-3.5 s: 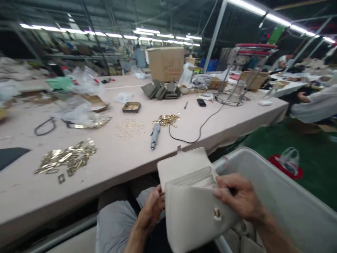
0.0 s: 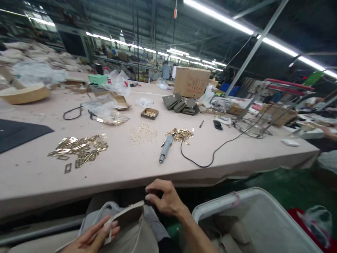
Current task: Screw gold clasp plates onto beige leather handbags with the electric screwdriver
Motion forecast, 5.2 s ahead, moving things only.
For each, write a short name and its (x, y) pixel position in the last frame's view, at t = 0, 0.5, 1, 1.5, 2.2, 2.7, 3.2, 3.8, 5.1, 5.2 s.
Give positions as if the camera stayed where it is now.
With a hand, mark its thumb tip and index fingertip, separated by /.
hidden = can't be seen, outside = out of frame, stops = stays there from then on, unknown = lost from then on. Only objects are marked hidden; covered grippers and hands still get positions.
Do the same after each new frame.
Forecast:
beige leather handbag: (128, 231) (125, 236) (121, 243) outside outside outside outside outside outside outside
gold clasp front plate: hidden (187, 140) (176, 159) (108, 242) (109, 249) (110, 251) (105, 248) hidden hidden hidden
right hand: (149, 196)/(147, 191) (187, 143)/(188, 141) (175, 159)/(174, 156) (117, 231)/(106, 233) (109, 239)/(110, 238) (106, 243)/(111, 241) (107, 243)/(105, 243) (110, 244)/(97, 245) (105, 227)/(114, 231) (106, 225)/(114, 229)

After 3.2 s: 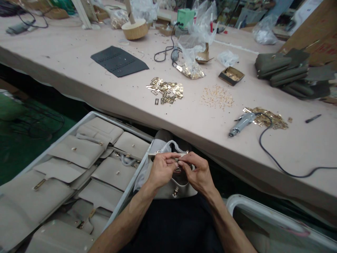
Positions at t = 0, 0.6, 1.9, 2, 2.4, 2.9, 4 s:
beige leather handbag: (174, 183) (173, 184) (175, 183) (175, 183) (175, 183) (174, 182) (166, 176)
gold clasp front plate: (177, 165) hidden hidden hidden (182, 158) hidden hidden
left hand: (183, 165)/(183, 157) (182, 161)/(186, 159) (185, 157)/(185, 161) (185, 158)/(185, 160) (189, 161)/(188, 158) (184, 157)/(185, 168) (173, 156)/(176, 162)
right hand: (180, 164)/(178, 162) (183, 165)/(177, 161) (181, 154)/(184, 160) (182, 153)/(184, 159) (186, 152)/(187, 159) (180, 151)/(183, 158) (181, 98)/(184, 96)

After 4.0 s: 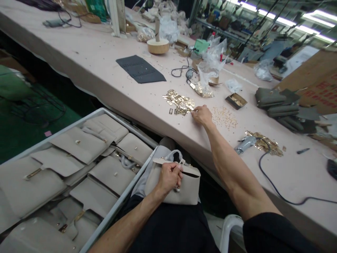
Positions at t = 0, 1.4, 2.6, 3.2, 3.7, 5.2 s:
beige leather handbag: (174, 183) (176, 180) (184, 182) (184, 182) (185, 184) (183, 185)
gold slotted clasp backing plate: (192, 112) (196, 130) (191, 165) stops
left hand: (183, 164)/(183, 171) (183, 161)/(183, 168) (193, 167)/(192, 171) (193, 166)/(193, 171) (195, 168)/(193, 173) (193, 168)/(191, 176)
right hand: (193, 112)/(195, 110) (198, 132)/(197, 125) (195, 159)/(193, 160) (194, 160)/(192, 160) (194, 160)/(192, 160) (194, 170)/(190, 164)

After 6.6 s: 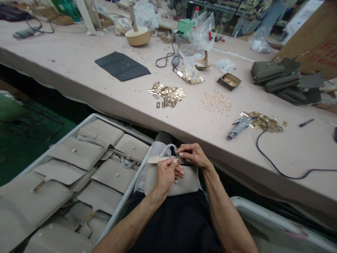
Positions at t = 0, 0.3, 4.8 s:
grey electric screwdriver: (240, 127) (240, 127) (244, 112)
right hand: (180, 156)/(177, 154) (180, 157)/(177, 155) (248, 100)/(250, 104)

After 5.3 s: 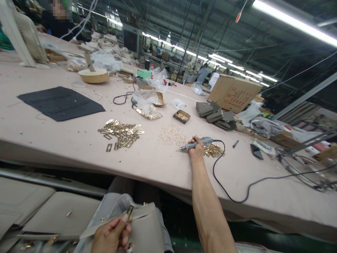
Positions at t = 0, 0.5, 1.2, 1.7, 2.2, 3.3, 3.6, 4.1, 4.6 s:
beige leather handbag: (137, 231) (138, 232) (137, 232) (138, 232) (137, 233) outside outside outside outside
gold slotted clasp backing plate: (130, 210) (130, 212) (130, 212) (131, 211) (130, 212) (135, 221) (135, 223) (134, 229) (137, 228)
grey electric screwdriver: (196, 144) (197, 144) (198, 145) (198, 145) (198, 145) (173, 199) (166, 203) (161, 212) (162, 212)
left hand: (133, 220)/(130, 228) (134, 221)/(131, 226) (134, 221)/(131, 226) (134, 220)/(131, 228) (134, 220)/(131, 228) (134, 223)/(137, 237) (134, 225)/(138, 237) (136, 229)/(138, 245) (139, 228)/(141, 245)

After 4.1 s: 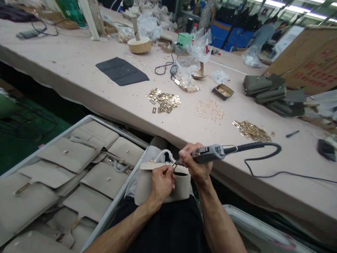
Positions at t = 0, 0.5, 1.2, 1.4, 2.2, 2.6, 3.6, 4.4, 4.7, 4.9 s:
beige leather handbag: (164, 183) (165, 183) (164, 181) (163, 179) (165, 177) (165, 177) (164, 178) stops
gold slotted clasp backing plate: (174, 165) (177, 165) (172, 160) stops
grey electric screwdriver: (203, 155) (202, 157) (245, 126) (240, 128) (239, 128) (240, 129) (242, 131) (225, 150) (206, 155) (204, 155)
left hand: (176, 165)/(177, 175) (179, 165)/(178, 176) (172, 161)/(172, 168) (170, 162)/(170, 169) (171, 161)/(171, 167) (170, 161)/(171, 167) (171, 162)/(171, 172) (173, 162)/(175, 168) stops
right hand: (180, 152)/(188, 159) (181, 151)/(187, 161) (249, 114)/(250, 119) (243, 117)/(245, 121) (240, 118)/(243, 122) (242, 119)/(244, 123) (244, 119)/(245, 125) (220, 140)/(222, 144) (195, 147)/(197, 151) (191, 147)/(193, 151)

